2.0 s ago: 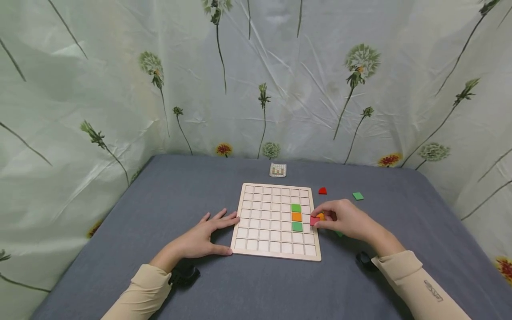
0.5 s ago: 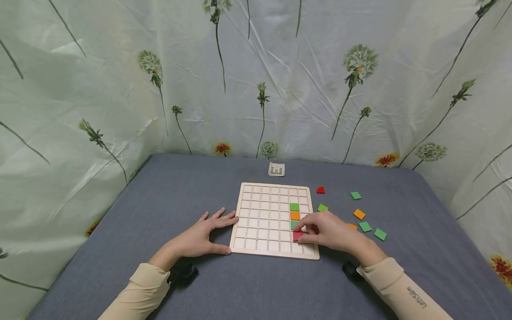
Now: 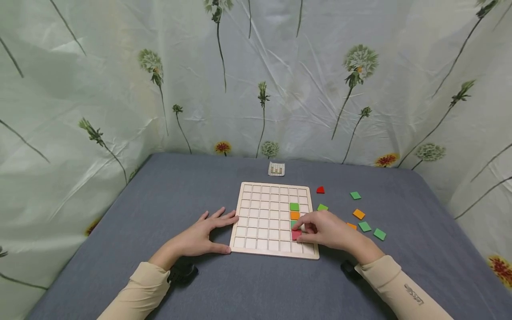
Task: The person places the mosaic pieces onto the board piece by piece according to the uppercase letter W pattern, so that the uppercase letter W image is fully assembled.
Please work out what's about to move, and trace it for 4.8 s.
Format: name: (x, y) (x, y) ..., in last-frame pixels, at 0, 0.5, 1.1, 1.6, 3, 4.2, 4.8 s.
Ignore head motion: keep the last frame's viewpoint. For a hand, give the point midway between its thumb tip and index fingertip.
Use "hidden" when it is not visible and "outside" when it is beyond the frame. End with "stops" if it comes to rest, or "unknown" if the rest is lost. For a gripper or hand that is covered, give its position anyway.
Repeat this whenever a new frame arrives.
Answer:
right hand: (293, 239) (292, 239) (294, 238) (293, 236) (345, 197) (355, 195) (355, 195)

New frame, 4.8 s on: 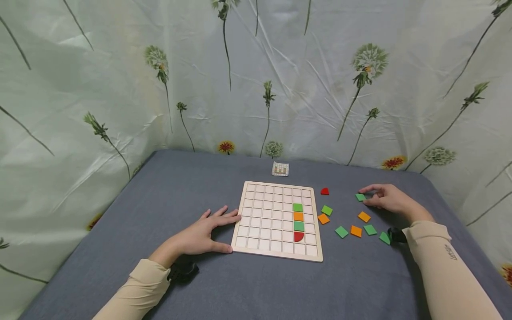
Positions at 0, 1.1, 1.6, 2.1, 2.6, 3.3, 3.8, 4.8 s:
green square tile: (361, 197) (360, 199) (354, 199) (340, 198) (324, 204) (313, 210) (307, 218) (293, 234)
right hand: (360, 198) (360, 201) (355, 202) (342, 202) (327, 210) (315, 215) (307, 224) (295, 240)

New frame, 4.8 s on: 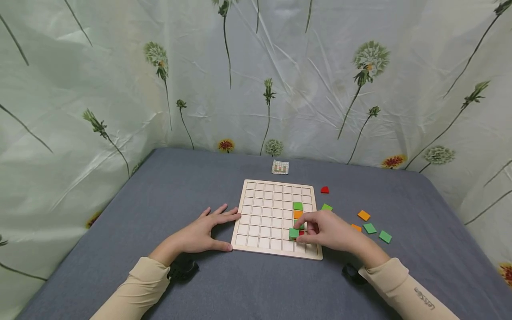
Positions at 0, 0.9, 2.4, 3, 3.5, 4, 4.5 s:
right hand: (295, 239) (290, 239) (303, 234) (329, 233) (347, 232) (357, 234) (357, 236)

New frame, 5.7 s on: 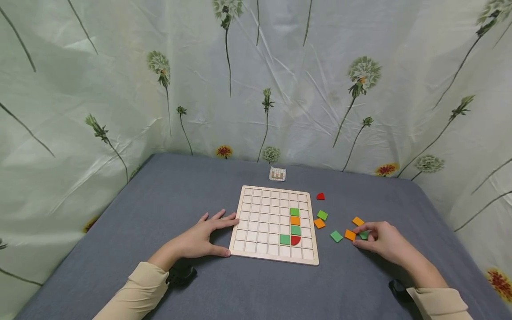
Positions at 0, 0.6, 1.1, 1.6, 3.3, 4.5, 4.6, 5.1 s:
orange square tile: (350, 235) (349, 233) (330, 225) (306, 222) (274, 237) stops
right hand: (352, 241) (350, 239) (331, 230) (308, 228) (276, 241) (287, 235) (292, 230) (318, 223)

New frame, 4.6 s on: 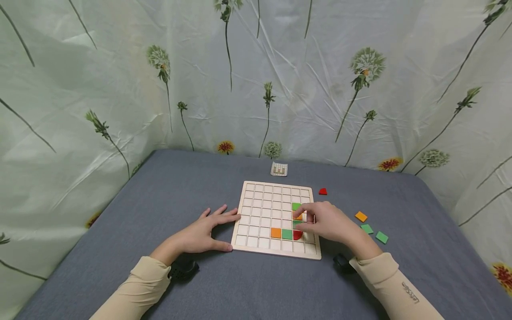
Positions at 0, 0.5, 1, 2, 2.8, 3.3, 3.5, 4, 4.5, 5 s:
green square tile: (339, 231) (339, 231) (339, 231) (338, 230) (340, 229) (340, 228) (339, 227) (338, 222) (328, 216) (315, 214)
right hand: (294, 226) (320, 218) (332, 228) (336, 235) (337, 233) (340, 234) (340, 233) (338, 228) (329, 221) (317, 220)

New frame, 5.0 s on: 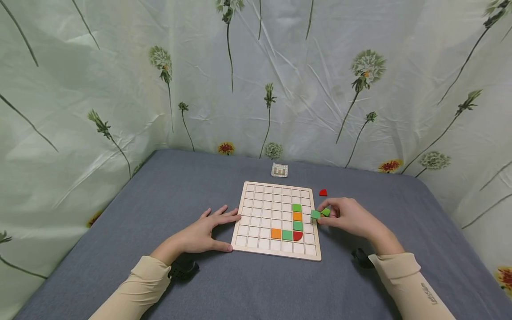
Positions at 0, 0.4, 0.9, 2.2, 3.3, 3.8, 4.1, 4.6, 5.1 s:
green square tile: (315, 214) (304, 215) (292, 217) (278, 223) stops
right hand: (317, 220) (305, 219) (293, 221) (278, 226) (276, 225) (277, 226) (276, 226) (282, 223) (300, 215)

